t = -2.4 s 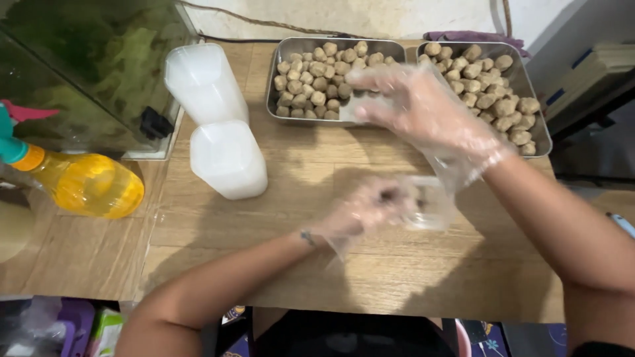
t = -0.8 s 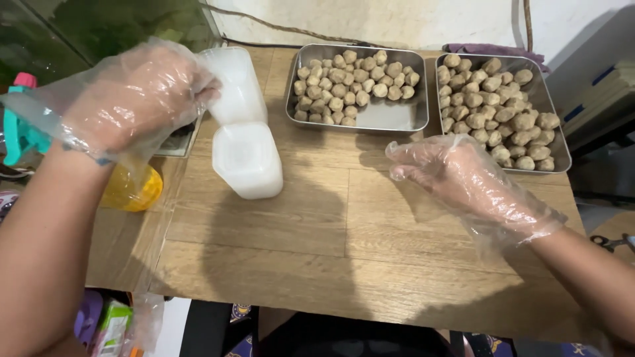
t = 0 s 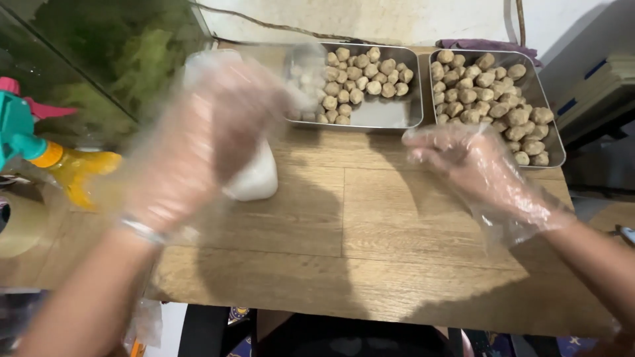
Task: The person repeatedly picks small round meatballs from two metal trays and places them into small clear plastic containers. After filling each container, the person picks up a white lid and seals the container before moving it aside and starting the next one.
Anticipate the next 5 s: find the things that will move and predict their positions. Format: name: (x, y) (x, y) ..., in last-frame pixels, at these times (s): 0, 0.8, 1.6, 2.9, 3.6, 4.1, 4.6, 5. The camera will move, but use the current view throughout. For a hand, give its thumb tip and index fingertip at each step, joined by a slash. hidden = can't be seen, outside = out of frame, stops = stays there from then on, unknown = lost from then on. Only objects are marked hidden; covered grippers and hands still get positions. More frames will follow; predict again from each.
small clear plastic container: (306, 77) (385, 187) stops
left hand: (279, 88)/(298, 98) (394, 213)/(387, 182) (368, 95)/(367, 96) (382, 202)/(368, 193) (361, 146)/(361, 146) (375, 111)/(377, 112) (392, 176)/(391, 176) (272, 171)/(236, 130)
right hand: (415, 147)/(406, 141) (371, 99)/(373, 97) (391, 180)/(385, 176) (407, 150)/(402, 137) (403, 169)/(389, 178) (417, 161)/(415, 157) (414, 168)/(413, 181) (392, 165)/(390, 181)

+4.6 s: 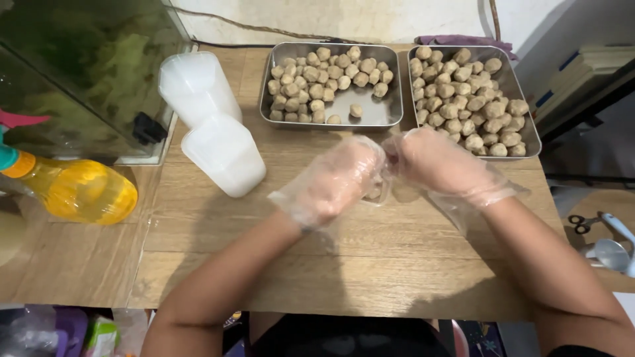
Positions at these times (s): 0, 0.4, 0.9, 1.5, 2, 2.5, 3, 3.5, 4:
small clear plastic container: (373, 186) (373, 186) (373, 186) (373, 186) (373, 186) (358, 188) (432, 217) hidden hidden
translucent plastic lid: hidden (228, 145) (221, 135) (299, 131) (364, 165) (361, 178) (433, 213) hidden hidden
left hand: (374, 173)/(373, 174) (253, 173)/(216, 133) (236, 168)/(228, 94) (327, 186)/(305, 73) (373, 191)/(361, 141) (349, 186)/(352, 185) (414, 224)/(422, 207) (285, 171)/(283, 180) (246, 179)/(209, 118)
right hand: (396, 164)/(396, 177) (375, 163)/(373, 178) (376, 153)/(380, 168) (360, 191)/(346, 95) (371, 161)/(357, 136) (376, 210)/(353, 161) (338, 148)/(329, 116) (323, 118)/(324, 114) (375, 143)/(373, 135)

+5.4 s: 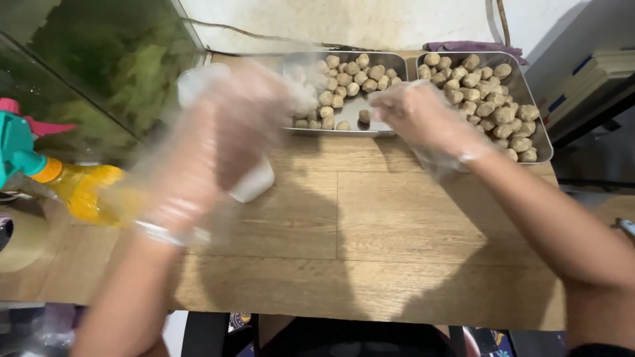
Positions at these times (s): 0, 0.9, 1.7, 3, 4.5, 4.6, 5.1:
small clear plastic container: (302, 81) (371, 178) stops
round meatball: (343, 126) (343, 126) (375, 172) (366, 186) stops
left hand: (264, 95)/(264, 131) (370, 195)/(369, 196) (373, 204)/(358, 198) (374, 205)/(356, 187) (248, 179)/(230, 128) (252, 177)/(233, 126) (239, 178)/(238, 110)
right hand: (379, 112)/(378, 114) (375, 170)/(374, 172) (382, 167)/(386, 160) (358, 161)/(362, 162) (411, 123)/(411, 122) (402, 132)/(400, 127) (399, 137)/(401, 132)

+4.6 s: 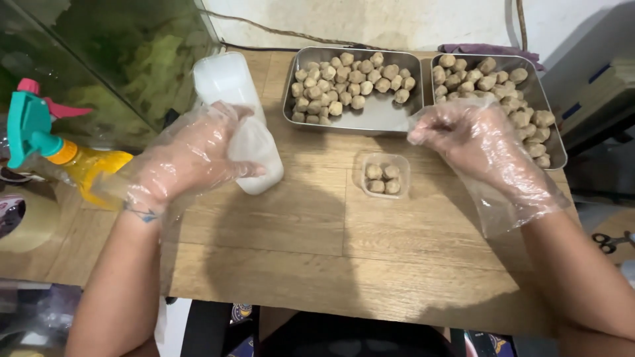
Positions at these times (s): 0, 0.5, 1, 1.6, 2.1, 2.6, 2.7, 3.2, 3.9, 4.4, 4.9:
small clear plastic container: (384, 177) (384, 177) (384, 177) (384, 177) (381, 178) (388, 182) (433, 212) (501, 278) hidden hidden hidden
translucent plastic lid: (248, 142) (244, 134) (289, 118) (390, 161) (384, 170) (389, 176) (435, 208) (501, 274) hidden hidden hidden
small clear plastic container: hidden hidden hidden hidden hidden hidden hidden hidden (221, 75) (347, 152) (386, 195)
left hand: (261, 171)/(245, 119) (249, 171)/(251, 103) (326, 171)/(320, 71) (394, 177)/(391, 138) (359, 154)/(364, 163) (374, 178)/(372, 168) (411, 214)/(416, 202) (261, 86)/(259, 89) (210, 97)/(209, 108) (350, 143)/(340, 163) (384, 217)/(392, 208)
right hand: (413, 131)/(411, 127) (411, 136)/(412, 132) (387, 172)/(383, 105) (392, 195)/(378, 129) (374, 193)/(360, 140) (357, 175)/(353, 134) (363, 146)/(361, 109) (316, 104)/(329, 114) (441, 145)/(401, 139) (454, 162)/(420, 164) (458, 169)/(422, 149)

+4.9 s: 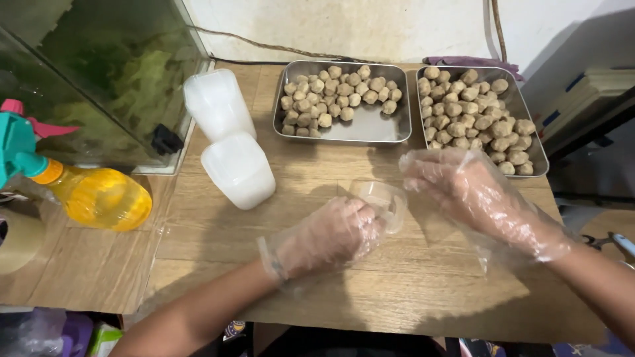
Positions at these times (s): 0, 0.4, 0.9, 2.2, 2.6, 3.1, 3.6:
small clear plastic container: (379, 206) (371, 198) (366, 198) (375, 196) stops
left hand: (378, 228)/(385, 219) (363, 223)/(358, 222) (364, 215)/(356, 202) (348, 118)/(351, 126) (353, 195)/(349, 189) (352, 117)/(353, 117) (374, 182)/(381, 200)
right hand: (448, 181)/(413, 161) (353, 131)/(355, 124) (356, 135)/(356, 122) (410, 123)/(414, 121) (408, 122)/(412, 123) stops

